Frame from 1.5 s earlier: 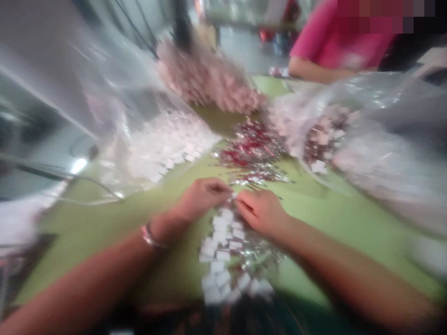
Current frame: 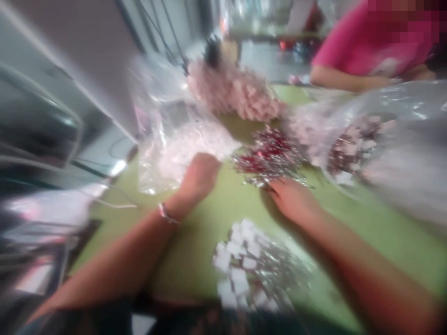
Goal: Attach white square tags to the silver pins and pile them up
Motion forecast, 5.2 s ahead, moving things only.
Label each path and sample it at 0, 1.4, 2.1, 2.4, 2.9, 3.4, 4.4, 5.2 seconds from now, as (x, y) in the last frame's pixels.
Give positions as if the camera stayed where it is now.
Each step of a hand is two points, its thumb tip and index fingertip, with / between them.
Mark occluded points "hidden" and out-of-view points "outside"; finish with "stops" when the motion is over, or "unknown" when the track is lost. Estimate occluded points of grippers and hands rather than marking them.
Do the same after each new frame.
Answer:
white square tag: hidden (232, 174) (248, 192) (250, 196) (247, 199) (246, 211) (246, 211) hidden
silver pin: hidden (263, 189) (260, 198) (260, 199) (257, 203) (261, 224) hidden hidden
white square tag: hidden hidden hidden hidden hidden (204, 169) (246, 192) (251, 204)
left hand: (220, 169)/(224, 169) (233, 175)/(232, 171) (249, 193)/(247, 188) (250, 196)/(248, 192) (243, 187)/(245, 183) (204, 171)/(206, 167) (248, 193)/(249, 189) (250, 204)/(255, 201)
right hand: (271, 191)/(273, 193) (270, 192)/(271, 201) (267, 201)/(268, 210) (265, 202)/(266, 213) (257, 207)/(259, 214) (274, 190)/(274, 193) (268, 196)/(266, 200) (264, 205)/(263, 208)

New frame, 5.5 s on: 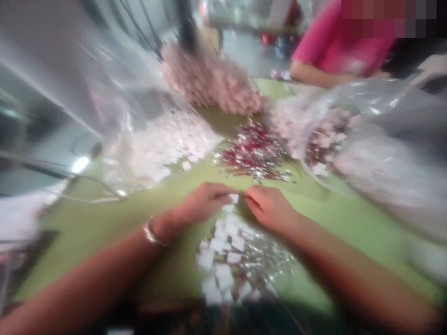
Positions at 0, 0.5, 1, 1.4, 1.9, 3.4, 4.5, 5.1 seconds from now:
white square tag: (234, 198) (235, 200) (239, 217) (239, 209) stops
silver pin: (242, 195) (241, 195) (255, 222) hidden hidden hidden hidden hidden
white square tag: hidden hidden hidden (189, 164) (217, 185) (233, 190) (228, 205) (228, 205)
silver pin: hidden hidden hidden (254, 175) (242, 190) (241, 194) hidden hidden
white square tag: hidden hidden hidden hidden hidden hidden (218, 176) (225, 183)
left hand: (232, 198)/(238, 195) (232, 199)/(240, 195) (242, 210)/(247, 211) (189, 166)/(188, 168) (219, 179)/(220, 178) (214, 168)/(215, 162) (218, 170)/(220, 170) (225, 179)/(228, 177)
right hand: (246, 198)/(245, 201) (247, 200)/(247, 204) (257, 171)/(256, 166) (259, 177)/(254, 177) (248, 193)/(247, 200) (241, 196)/(244, 202) (245, 193)/(244, 199) (244, 193)/(245, 201)

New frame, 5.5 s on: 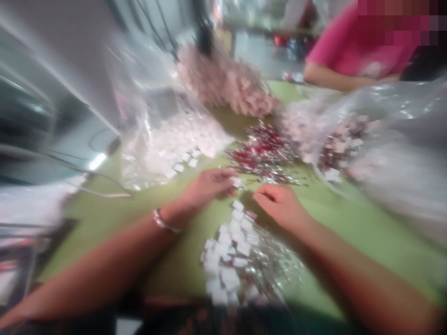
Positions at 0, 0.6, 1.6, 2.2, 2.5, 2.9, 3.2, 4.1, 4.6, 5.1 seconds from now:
white square tag: (237, 182) (242, 194) hidden hidden hidden hidden hidden hidden hidden hidden
white square tag: hidden hidden (197, 157) (230, 181) (236, 187) (238, 188) (239, 190) (240, 204) (246, 206) (246, 206)
silver pin: hidden hidden (260, 180) (250, 189) (247, 192) (249, 191) (250, 193) (248, 207) hidden hidden
white square tag: hidden hidden hidden hidden hidden hidden hidden hidden (202, 165) (238, 186)
left hand: (236, 181)/(237, 177) (242, 196)/(243, 193) (196, 166)/(199, 171) (231, 178)/(234, 176) (235, 181)/(235, 180) (239, 182)/(238, 184) (240, 184)/(236, 190) (185, 168)/(186, 168) (201, 168)/(210, 165) (239, 182)/(236, 181)
right hand: (257, 196)/(258, 206) (252, 201)/(253, 209) (265, 185)/(263, 186) (256, 192)/(256, 200) (253, 197)/(255, 209) (257, 194)/(253, 201) (258, 198)/(256, 202) (246, 208)/(248, 211) (284, 177)/(279, 177) (267, 180)/(263, 183)

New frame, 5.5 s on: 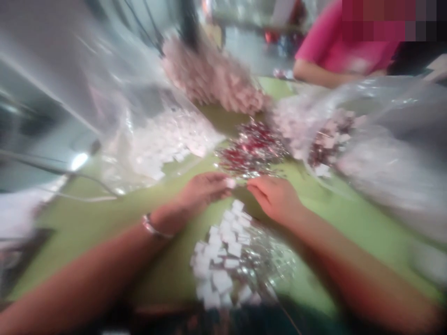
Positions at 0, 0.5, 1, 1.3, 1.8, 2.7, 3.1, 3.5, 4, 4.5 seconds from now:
white square tag: (230, 183) (234, 189) (241, 195) (238, 192) (246, 215) (246, 215) (246, 215) hidden hidden hidden
silver pin: (244, 184) (244, 195) (267, 219) (246, 194) (263, 225) hidden hidden hidden hidden hidden
white square tag: hidden hidden hidden hidden hidden (199, 160) (223, 177) (226, 189) (235, 196) (239, 200)
silver pin: hidden hidden hidden hidden hidden (254, 184) (247, 187) (237, 198) (241, 195) (244, 196)
left hand: (231, 184)/(232, 180) (233, 189)/(235, 185) (236, 195)/(238, 191) (237, 195)/(240, 192) (198, 163)/(207, 159) (199, 162)/(203, 157) (229, 181)/(230, 172) (230, 182)/(232, 184) (236, 191)/(236, 193) (237, 196)/(241, 196)
right hand: (252, 186)/(247, 188) (248, 198)/(250, 206) (244, 198)/(256, 206) (246, 195)/(249, 205) (262, 181)/(258, 185) (256, 184)/(252, 186) (252, 189)/(250, 195) (243, 200)/(241, 204) (249, 197)/(251, 205) (248, 200)/(250, 209)

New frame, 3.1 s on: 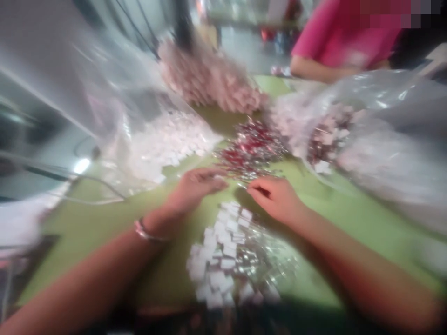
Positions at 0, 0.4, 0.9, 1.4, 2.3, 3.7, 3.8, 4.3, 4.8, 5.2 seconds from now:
white square tag: (221, 178) (225, 190) (235, 197) (238, 201) (244, 216) hidden hidden hidden hidden hidden
silver pin: (245, 187) (235, 199) (240, 195) (243, 196) hidden hidden hidden hidden hidden hidden
white square tag: hidden hidden hidden hidden hidden (183, 189) (179, 185) (228, 184) (235, 192) (238, 203)
silver pin: hidden hidden hidden hidden hidden hidden (251, 182) (242, 192) (244, 193) (242, 202)
left hand: (227, 182)/(228, 173) (228, 183)/(231, 185) (234, 192)/(235, 193) (236, 197)/(240, 197) (192, 134)/(188, 132) (183, 190)/(183, 192) (181, 186)/(182, 188) (227, 181)/(231, 178) (231, 191)/(232, 191) (236, 196)/(236, 198)
right hand: (251, 189)/(249, 195) (242, 201)/(240, 205) (248, 198)/(250, 205) (247, 200)/(249, 209) (249, 209)/(249, 213) (255, 184)/(257, 188) (256, 182)/(256, 186) (248, 196)/(246, 200) (251, 195)/(249, 199) (244, 205)/(246, 211)

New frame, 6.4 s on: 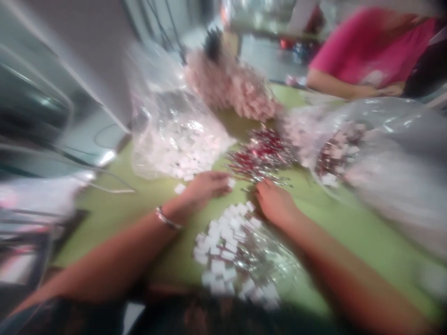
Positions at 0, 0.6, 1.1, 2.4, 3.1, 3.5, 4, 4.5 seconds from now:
white square tag: (230, 182) (239, 189) (242, 195) (252, 204) hidden hidden hidden hidden
silver pin: (254, 187) (250, 191) (249, 196) (258, 203) hidden hidden hidden hidden
white square tag: hidden hidden (189, 196) (215, 190) (241, 189) (248, 194) (256, 208) hidden
silver pin: hidden hidden hidden hidden (253, 189) (254, 193) (271, 213) hidden
left hand: (230, 181)/(231, 178) (237, 187)/(238, 185) (244, 197)/(245, 193) (216, 192)/(219, 186) (242, 192)/(241, 185) (247, 196)/(246, 192) (255, 210)/(260, 209) (181, 188)/(176, 191)
right hand: (260, 191)/(259, 194) (259, 195)/(257, 198) (253, 203)/(252, 207) (259, 196)/(260, 202) (262, 193)/(257, 196) (259, 195)/(258, 200) (277, 176)/(275, 181) (273, 180)/(271, 180)

